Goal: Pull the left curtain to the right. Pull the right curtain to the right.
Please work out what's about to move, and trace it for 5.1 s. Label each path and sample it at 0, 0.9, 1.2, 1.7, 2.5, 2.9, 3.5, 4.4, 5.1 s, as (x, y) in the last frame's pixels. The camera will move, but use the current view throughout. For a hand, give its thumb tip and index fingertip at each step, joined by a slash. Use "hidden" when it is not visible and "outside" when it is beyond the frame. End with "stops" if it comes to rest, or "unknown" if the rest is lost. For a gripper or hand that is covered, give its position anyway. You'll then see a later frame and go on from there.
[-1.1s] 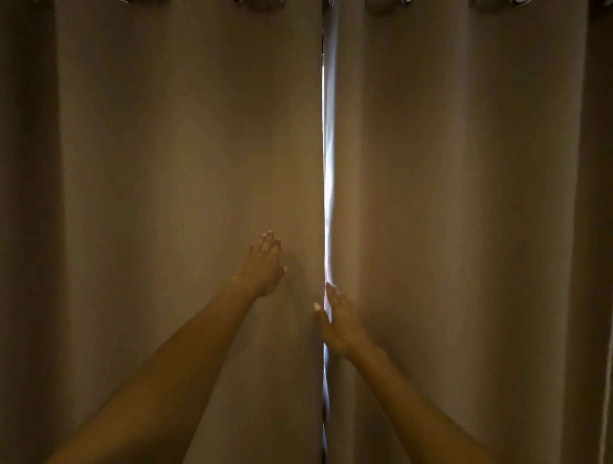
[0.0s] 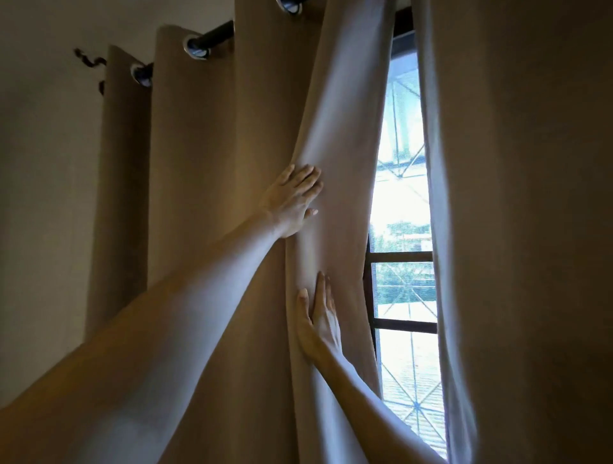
brown grommet curtain panel: (254, 234) (161, 245) (144, 243) (116, 241) (104, 256) (118, 269) (148, 302) (127, 320) hidden
brown grommet curtain panel: (522, 230) (522, 230) (522, 230) (522, 230) (522, 230) (522, 230) (522, 230) (522, 230) outside
left hand: (317, 207)/(322, 175) (194, 227)/(200, 203) (162, 227)/(169, 205) (125, 227)/(131, 204) (106, 232)/(111, 209) (125, 244)/(128, 220) (167, 289)/(166, 267) (290, 390)/(291, 355) (512, 374)/(487, 326)
right hand: (303, 289)/(322, 268) (178, 272)/(197, 258) (147, 272)/(163, 257) (108, 271)/(126, 258) (95, 277)/(112, 264) (120, 291)/(135, 277) (192, 331)/(210, 316) (347, 409)/(370, 378) (490, 289)/(484, 252)

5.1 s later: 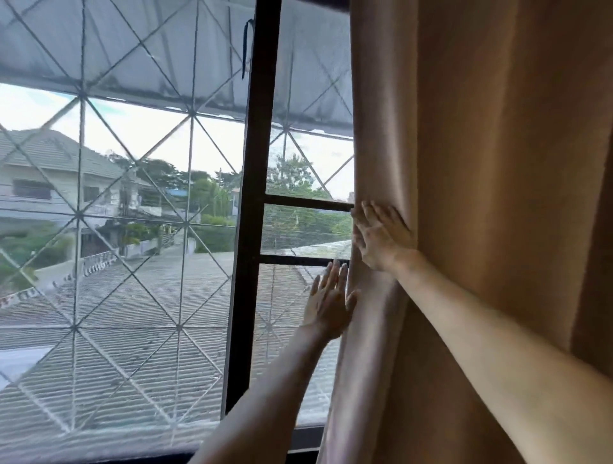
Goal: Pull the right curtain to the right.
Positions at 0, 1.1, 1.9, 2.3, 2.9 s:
brown grommet curtain panel: (474, 230) (551, 237) outside outside outside
left hand: (356, 288)/(343, 259) (526, 273)/(498, 242) outside/(588, 241) outside/(609, 242) outside/(603, 256)
right hand: (354, 232)/(352, 205) (492, 212)/(491, 188) (585, 215)/(585, 193) (611, 213)/(610, 190) (599, 220)/(597, 199)

